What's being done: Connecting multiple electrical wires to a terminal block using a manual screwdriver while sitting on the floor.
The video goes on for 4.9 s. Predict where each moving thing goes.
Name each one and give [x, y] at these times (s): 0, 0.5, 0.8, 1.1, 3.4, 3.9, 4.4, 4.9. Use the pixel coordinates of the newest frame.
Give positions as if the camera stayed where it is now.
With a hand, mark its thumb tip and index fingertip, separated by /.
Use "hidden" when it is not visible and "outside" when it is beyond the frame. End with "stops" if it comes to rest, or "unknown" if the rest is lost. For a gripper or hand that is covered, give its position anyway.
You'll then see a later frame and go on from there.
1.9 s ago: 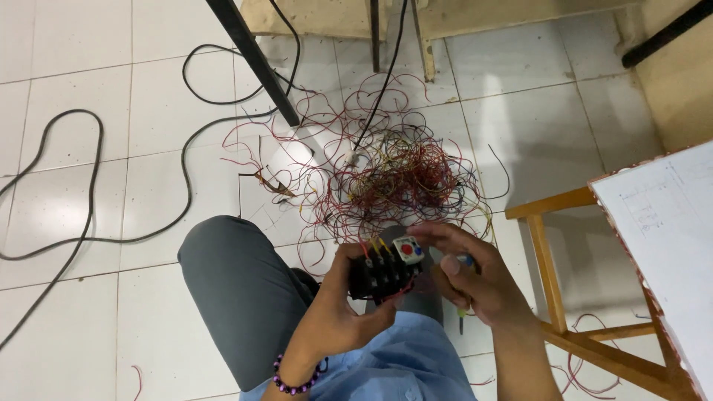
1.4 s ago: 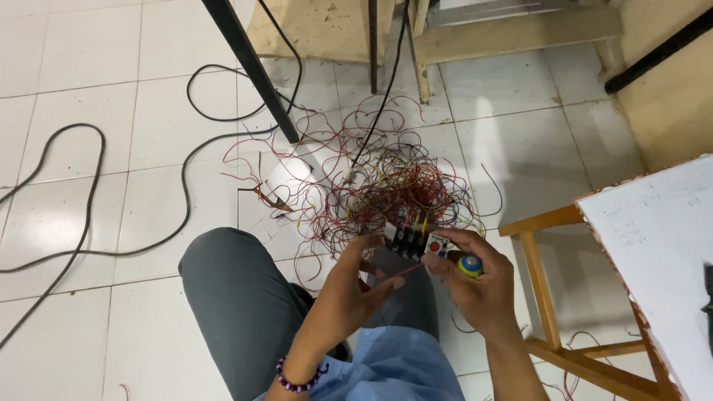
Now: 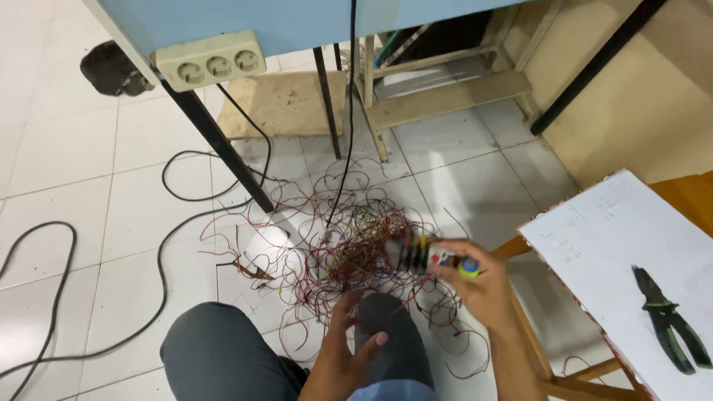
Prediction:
black terminal block relay: [419, 256] [355, 305] [357, 309] [352, 308] hidden hidden [384, 299] [343, 279]
green screwdriver with blue cap: [468, 267] [394, 308] [407, 317] [436, 319] [704, 390] [704, 388] outside [495, 329]
left hand: [382, 331]/[363, 292] [360, 295]/[358, 281] [349, 314]/[347, 293] [346, 325]/[345, 305] unknown
right hand: [432, 270]/[434, 249] [367, 321]/[359, 297] [379, 321]/[374, 298] [422, 313]/[423, 298] [710, 380]/[709, 355] [710, 378]/[710, 351] outside [480, 323]/[480, 309]

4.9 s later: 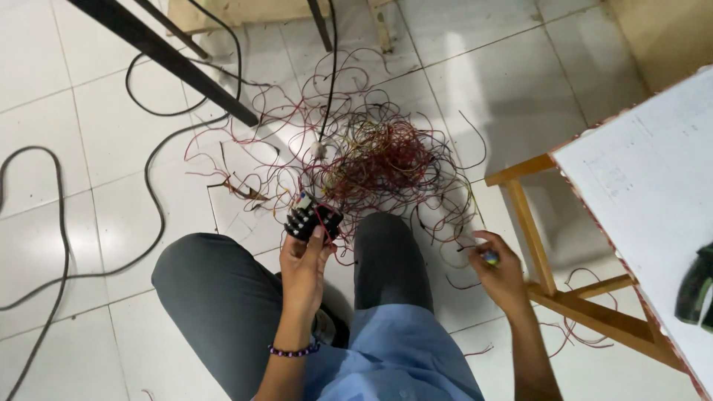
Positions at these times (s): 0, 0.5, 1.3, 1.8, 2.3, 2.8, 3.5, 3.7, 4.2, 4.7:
black terminal block relay: [312, 219] [285, 206] [268, 207] [273, 206] [280, 204] [296, 204] [351, 228] [350, 228] [317, 216] [311, 215]
green screwdriver with blue cap: [488, 257] [446, 250] [445, 254] stops
short red wire: hidden hidden [289, 215] [290, 211] [297, 209] [309, 209] [359, 236] [359, 234] [330, 222] [325, 225]
short red wire: hidden hidden hidden [478, 235] [468, 253] [449, 225] [404, 229] hidden hidden hidden
left hand: [319, 232]/[317, 227] [295, 217]/[292, 207] [280, 213]/[274, 211] [283, 212]/[277, 205] [289, 210]/[283, 204] [305, 212]/[303, 206] [352, 233]/[360, 220] [352, 233]/[352, 234] [321, 222]/[322, 220] [314, 223]/[318, 214]
right hand: [473, 255]/[474, 239] [443, 249]/[446, 237] [432, 242]/[426, 247] [489, 254]/[495, 249] [478, 254]/[478, 251] [459, 222]/[459, 218] [390, 246]/[385, 238] [380, 247]/[376, 249] [373, 254]/[367, 255] [374, 250]/[370, 250]

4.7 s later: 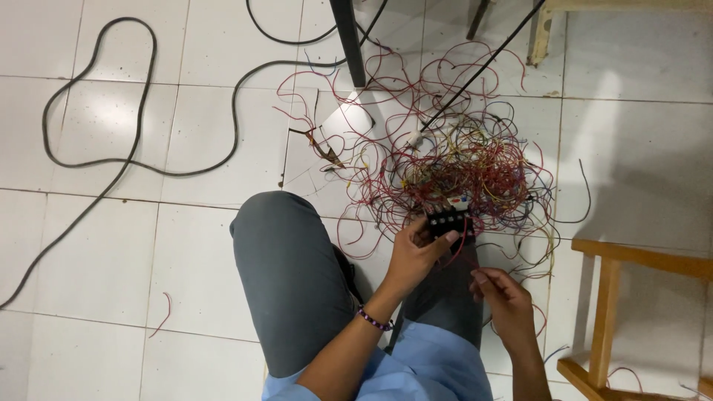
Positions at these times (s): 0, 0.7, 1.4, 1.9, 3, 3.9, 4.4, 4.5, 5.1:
black terminal block relay: [450, 223] [466, 244] [449, 267] [444, 341] [484, 355] [458, 344] [468, 332] [472, 337] [492, 342]
green screwdriver with blue cap: [516, 304] [516, 304] [516, 304] [516, 304] [516, 304] [516, 304] [517, 303] [517, 302] [561, 276]
short red wire: [461, 239] [475, 258] [465, 292] [471, 388] [508, 394] [463, 361] [472, 350] [487, 359] [523, 375]
short red wire: hidden [495, 266] [513, 308] [503, 368] [505, 364] [495, 347] [487, 385] [495, 380] [534, 351]
left hand: [455, 234]/[454, 224] [469, 255]/[472, 238] [481, 314]/[467, 253] outside/[478, 321] outside/[545, 349] [503, 400]/[496, 328] [512, 395]/[497, 337] [519, 392]/[512, 366] outside/[540, 352]
right hand: [480, 278]/[472, 274] [495, 275]/[493, 265] [543, 361]/[530, 341] outside outside outside [529, 290]/[530, 291] [511, 297]/[526, 299] [548, 279]/[585, 262]

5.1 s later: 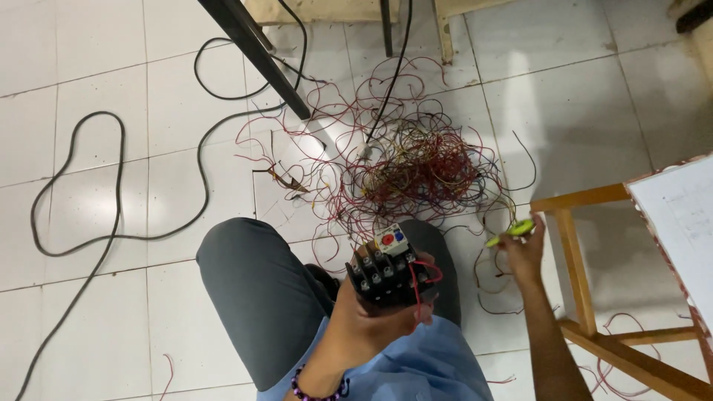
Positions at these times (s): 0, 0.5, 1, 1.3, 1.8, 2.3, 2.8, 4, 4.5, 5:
black terminal block relay: [387, 267] [400, 271] [399, 280] [383, 270] [388, 274] [378, 265] [381, 263] [384, 261] stops
green screwdriver with blue cap: [513, 232] [607, 330] [487, 297] [469, 266] [464, 306] [460, 308] [456, 261] [448, 260] [436, 278] [451, 260]
short red wire: [417, 287] [437, 288] hidden hidden hidden hidden hidden hidden hidden hidden
short red wire: [436, 273] [450, 266] hidden hidden hidden hidden hidden hidden hidden hidden
left hand: [433, 308]/[431, 267] [431, 300]/[412, 260] [439, 310]/[421, 257] [418, 297]/[406, 284] [422, 304]/[413, 299] [407, 286]/[399, 279] [408, 287]/[401, 283] [410, 285]/[401, 285] [414, 284]/[405, 287] [415, 289]/[408, 286]
right hand: [502, 238]/[530, 214] [549, 340]/[649, 299] [463, 304]/[474, 249] [424, 269]/[451, 230] [426, 305]/[434, 296] [449, 307]/[432, 290] [427, 273]/[450, 227] [431, 279]/[451, 234] [434, 269]/[451, 262] [432, 281]/[444, 235]

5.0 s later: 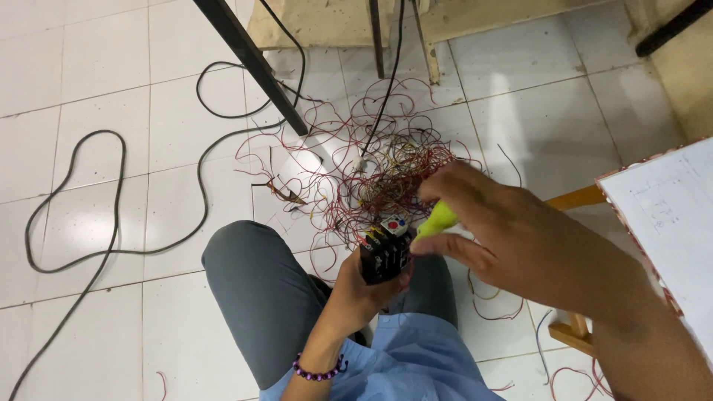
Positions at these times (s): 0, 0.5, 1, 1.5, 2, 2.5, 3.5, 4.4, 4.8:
black terminal block relay: [385, 251] [386, 250] [387, 252] [389, 250] [384, 250] [379, 255] [394, 262] [403, 265] [402, 265]
green screwdriver with blue cap: [438, 221] [438, 237] [439, 232] [551, 228] [454, 296] [464, 307] [472, 322] [468, 314] [468, 313]
short red wire: hidden hidden hidden [406, 265] [411, 256] [399, 262] [409, 271] [428, 271] [426, 272]
short red wire: hidden hidden hidden [421, 247] [419, 244] [418, 261] [425, 264] [446, 263] [444, 261]
left hand: [410, 275]/[403, 273] [410, 274]/[402, 276] [414, 277]/[404, 278] [410, 291]/[412, 265] [419, 269]/[418, 250] [402, 268]/[416, 258] [405, 267]/[406, 271] [409, 275]/[405, 242] [408, 276]/[405, 250]
right hand: [424, 251]/[432, 210] [438, 250]/[425, 238] [429, 241]/[435, 229] [523, 205]/[526, 187] [427, 271]/[424, 272] [438, 285]/[431, 285] [438, 303]/[436, 298] [438, 298]/[440, 295] [437, 295]/[440, 293]

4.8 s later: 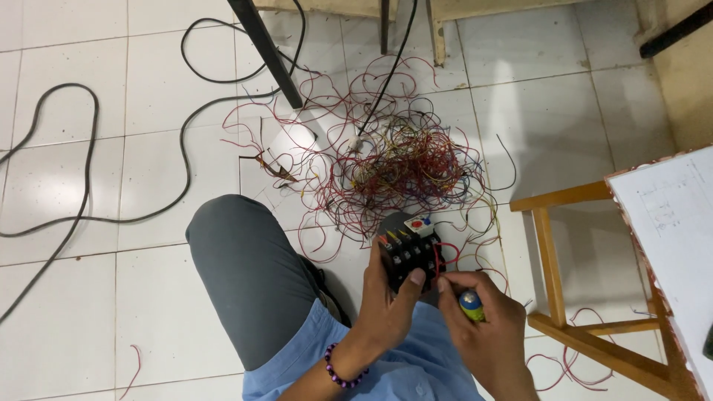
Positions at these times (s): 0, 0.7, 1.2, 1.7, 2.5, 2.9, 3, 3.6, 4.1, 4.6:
left hand: [417, 267]/[413, 239] [417, 270]/[406, 240] [415, 268]/[405, 239] [422, 268]/[407, 243] [420, 274]/[406, 250] [424, 271]/[413, 242] [424, 270]/[413, 244] [428, 274]/[415, 241] [432, 278]/[414, 252] [427, 280]/[411, 255]

